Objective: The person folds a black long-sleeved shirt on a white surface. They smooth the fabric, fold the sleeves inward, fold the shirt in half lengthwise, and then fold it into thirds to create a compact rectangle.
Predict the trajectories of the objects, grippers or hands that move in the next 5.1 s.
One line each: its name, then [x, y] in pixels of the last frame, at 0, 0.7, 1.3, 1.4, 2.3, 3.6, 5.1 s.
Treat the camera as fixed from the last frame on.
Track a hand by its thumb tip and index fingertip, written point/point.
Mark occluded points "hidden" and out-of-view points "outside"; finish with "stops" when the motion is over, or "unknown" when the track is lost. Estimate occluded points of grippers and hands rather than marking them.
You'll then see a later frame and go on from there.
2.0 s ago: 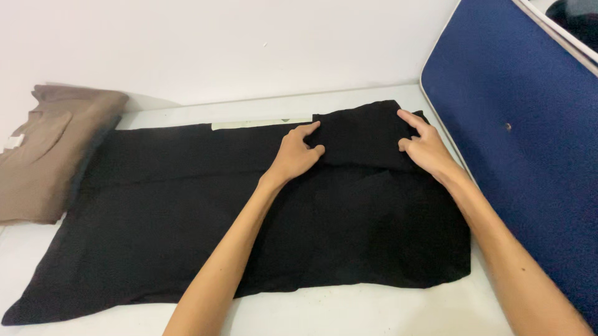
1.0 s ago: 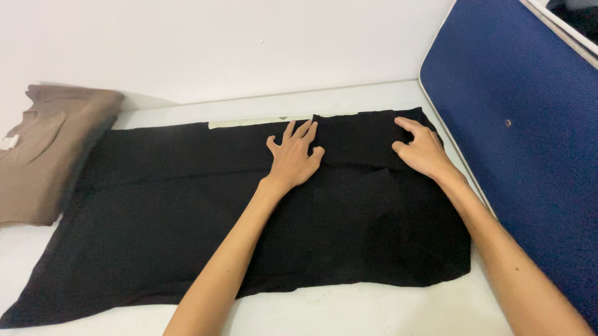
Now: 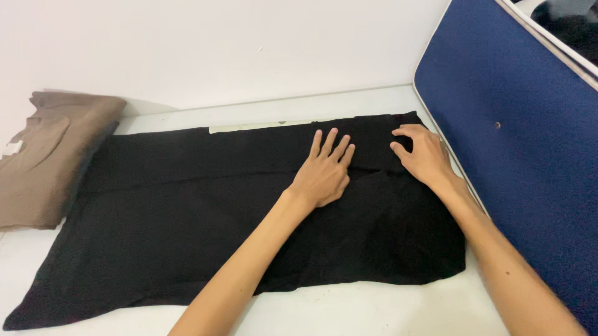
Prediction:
black shirt: [263, 205] [261, 206] [259, 206] [257, 205] [267, 189] [260, 171] [262, 175]
left hand: [346, 176]/[348, 147] [356, 181]/[349, 150] [333, 159]/[322, 138] [330, 159]/[320, 137] [184, 147]/[153, 132] [175, 123]/[144, 110] [169, 127]/[142, 113]
right hand: [394, 142]/[395, 130] [378, 168]/[380, 147] [377, 151]/[383, 136] [359, 152]/[367, 132] [360, 138]/[374, 118] [362, 111]/[387, 91] [364, 111]/[380, 91]

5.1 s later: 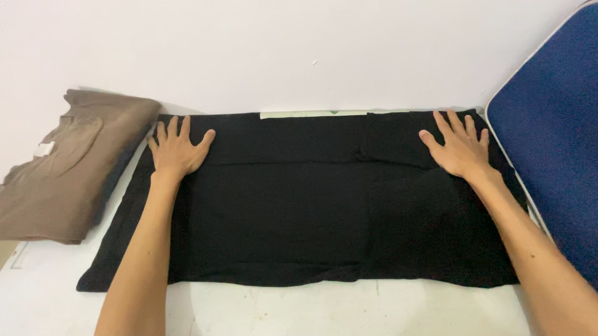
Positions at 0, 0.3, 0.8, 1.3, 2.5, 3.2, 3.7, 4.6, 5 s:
black shirt: [305, 193] [308, 192] [310, 182] [304, 178] [316, 183] [317, 166] [321, 193] [327, 185] [324, 187]
left hand: [211, 135]/[184, 118] [216, 138]/[195, 125] [297, 168]/[280, 145] [382, 247]/[372, 221] [101, 239]/[108, 229] [149, 178]/[132, 159] [134, 205]/[129, 196] [144, 210]/[141, 179] [143, 210]/[139, 177]
right hand: [423, 135]/[440, 114] [440, 128]/[443, 117] [432, 176]/[438, 153] [441, 196]/[449, 186] [478, 174]/[468, 156] [469, 171]/[476, 161] [461, 221]/[485, 210] [485, 159]/[473, 133] [484, 156]/[478, 138]

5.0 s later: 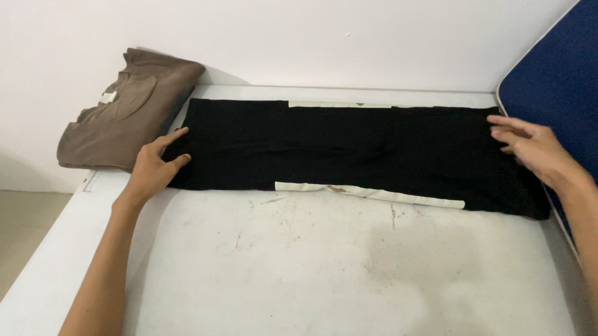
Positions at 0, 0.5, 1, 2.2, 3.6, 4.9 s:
left hand: [190, 158]/[187, 130] [183, 153]/[183, 133] [185, 155]/[183, 135] [315, 205]/[315, 176] [206, 129]/[199, 132] [294, 165]/[285, 138]
right hand: [498, 134]/[494, 118] [491, 169]/[485, 158] [496, 159]/[497, 143] [375, 203]/[365, 176] [375, 157]/[378, 152] [330, 181]/[325, 159]

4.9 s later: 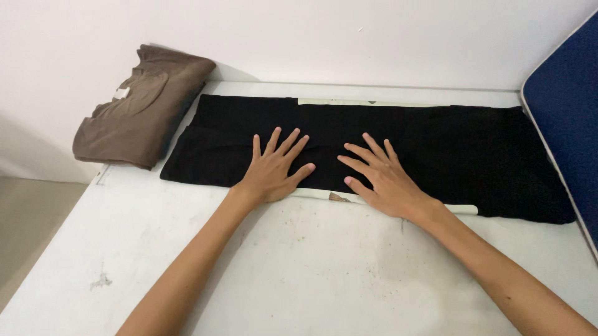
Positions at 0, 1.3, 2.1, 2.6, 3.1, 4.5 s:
left hand: [310, 166]/[301, 137] [204, 132]/[202, 132] [195, 121]/[194, 115] [199, 123]/[191, 112] [203, 134]/[200, 115] [271, 135]/[266, 138]
right hand: [347, 184]/[342, 160] [408, 161]/[420, 152] [414, 146]/[421, 140] [369, 168]/[369, 152] [348, 190]/[335, 166] [348, 188]/[333, 169]

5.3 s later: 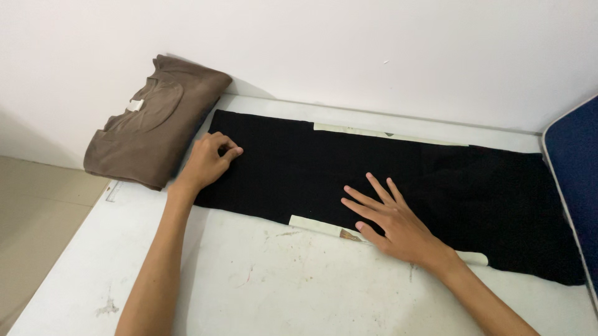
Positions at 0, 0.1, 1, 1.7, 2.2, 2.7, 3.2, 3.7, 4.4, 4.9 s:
left hand: [241, 150]/[236, 153] [239, 150]/[234, 151] [452, 187]/[425, 169] [459, 170]/[430, 160] [454, 178]/[429, 180] [455, 182]/[444, 172] [445, 199]/[468, 180] [436, 160]/[431, 132] [417, 192]/[390, 183] [349, 179]/[342, 167]
right hand: [356, 227]/[343, 201] [356, 227]/[343, 201] [533, 212]/[549, 215] [555, 245]/[555, 210] [536, 192]/[546, 193] [536, 185]/[526, 187] [523, 210]/[513, 174] [519, 188]/[528, 160] [562, 239]/[559, 214] [561, 237]/[572, 219]

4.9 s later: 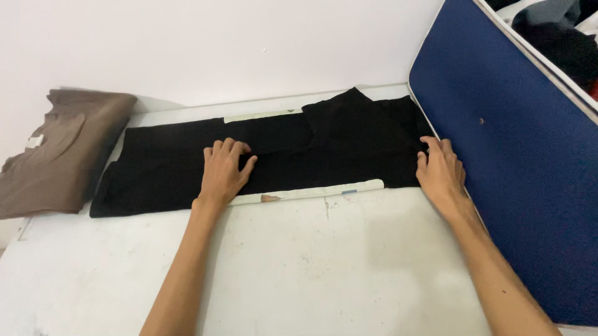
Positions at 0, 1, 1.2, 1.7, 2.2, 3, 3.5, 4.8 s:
left hand: [255, 156]/[247, 148] [251, 159]/[232, 137] [268, 163]/[240, 138] [197, 164]/[176, 145] [142, 169]/[140, 163] [282, 157]/[276, 154] [313, 120]/[302, 136] [316, 117]/[305, 122]
right hand: [420, 154]/[424, 140] [396, 172]/[415, 147] [372, 175]/[373, 143] [371, 176]/[378, 149] [374, 177]/[383, 148] [364, 171]/[367, 144] [361, 152]/[366, 126] [371, 109]/[377, 103]

